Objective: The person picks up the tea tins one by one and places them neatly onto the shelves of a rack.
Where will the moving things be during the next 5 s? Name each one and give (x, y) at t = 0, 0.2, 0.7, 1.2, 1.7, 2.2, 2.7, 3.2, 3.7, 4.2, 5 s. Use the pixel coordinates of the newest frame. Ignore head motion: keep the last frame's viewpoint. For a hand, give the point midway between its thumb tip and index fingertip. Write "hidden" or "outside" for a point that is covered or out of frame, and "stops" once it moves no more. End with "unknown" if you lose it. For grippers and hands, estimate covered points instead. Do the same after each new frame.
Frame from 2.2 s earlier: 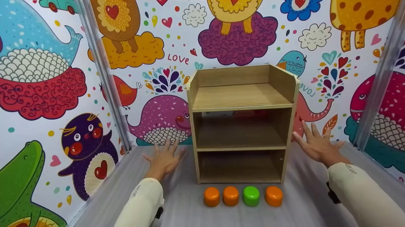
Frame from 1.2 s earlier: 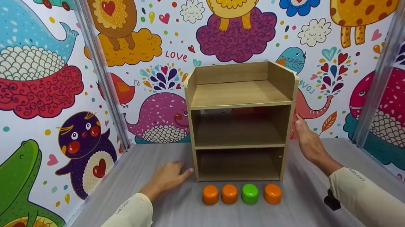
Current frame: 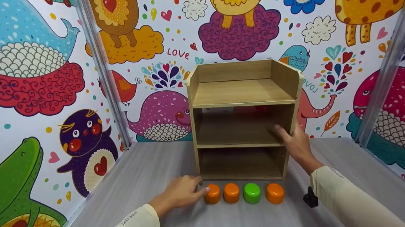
left hand: (206, 192) (207, 192) (208, 194) (209, 194) (209, 192) (209, 192) (209, 192) (208, 191) (211, 193) (214, 197) (217, 196)
right hand: (282, 122) (281, 125) (282, 129) (282, 131) stops

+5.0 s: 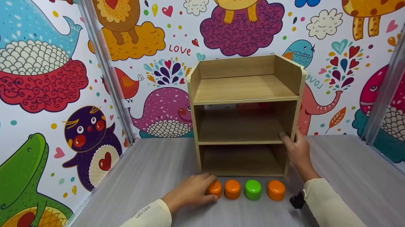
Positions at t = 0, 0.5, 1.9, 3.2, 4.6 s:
orange tea tin: (215, 190) (215, 189) (206, 177) (209, 164) (209, 140)
left hand: (218, 193) (218, 191) (211, 179) (213, 166) (213, 143)

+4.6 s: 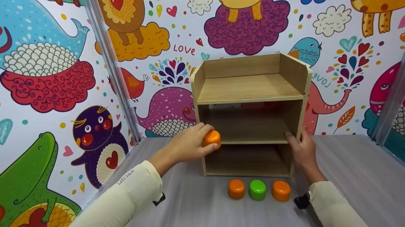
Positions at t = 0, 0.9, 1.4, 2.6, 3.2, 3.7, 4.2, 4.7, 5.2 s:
orange tea tin: (212, 140) (214, 129) (214, 124) (212, 106) (211, 101) (212, 99) (211, 98) (210, 96) (211, 94)
left hand: (216, 142) (218, 132) (219, 126) (216, 109) (214, 104) (215, 102) (214, 99) stops

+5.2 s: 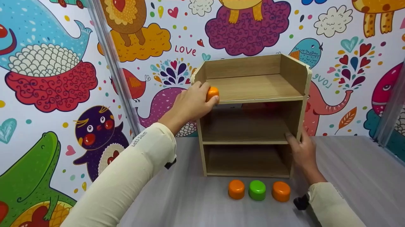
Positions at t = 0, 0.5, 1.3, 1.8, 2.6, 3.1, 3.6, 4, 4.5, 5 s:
left hand: (214, 97) (214, 97) (213, 95) (213, 94) (212, 90) (215, 96) (222, 111) (228, 132) (236, 154) (242, 170)

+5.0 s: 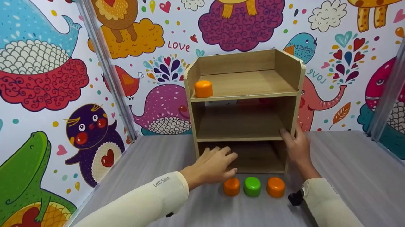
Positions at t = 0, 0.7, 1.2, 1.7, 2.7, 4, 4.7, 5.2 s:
orange tea tin: (232, 187) (232, 187) (232, 187) (233, 187) (233, 187) (233, 182) (232, 170) (232, 155)
left hand: (237, 167) (237, 186) (236, 191) (236, 191) (238, 191) (238, 186) (238, 173) (238, 158)

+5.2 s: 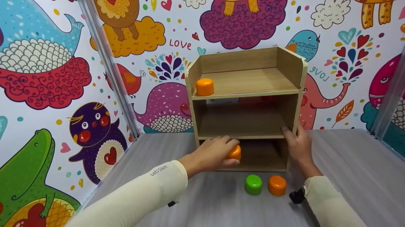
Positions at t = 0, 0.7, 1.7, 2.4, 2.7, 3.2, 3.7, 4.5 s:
orange tea tin: (234, 153) (230, 134) (229, 111) (226, 99) (227, 96) (225, 92) (226, 89) (226, 86)
left hand: (239, 156) (236, 137) (237, 111) (232, 102) (233, 98) (230, 94) (229, 92) (227, 89)

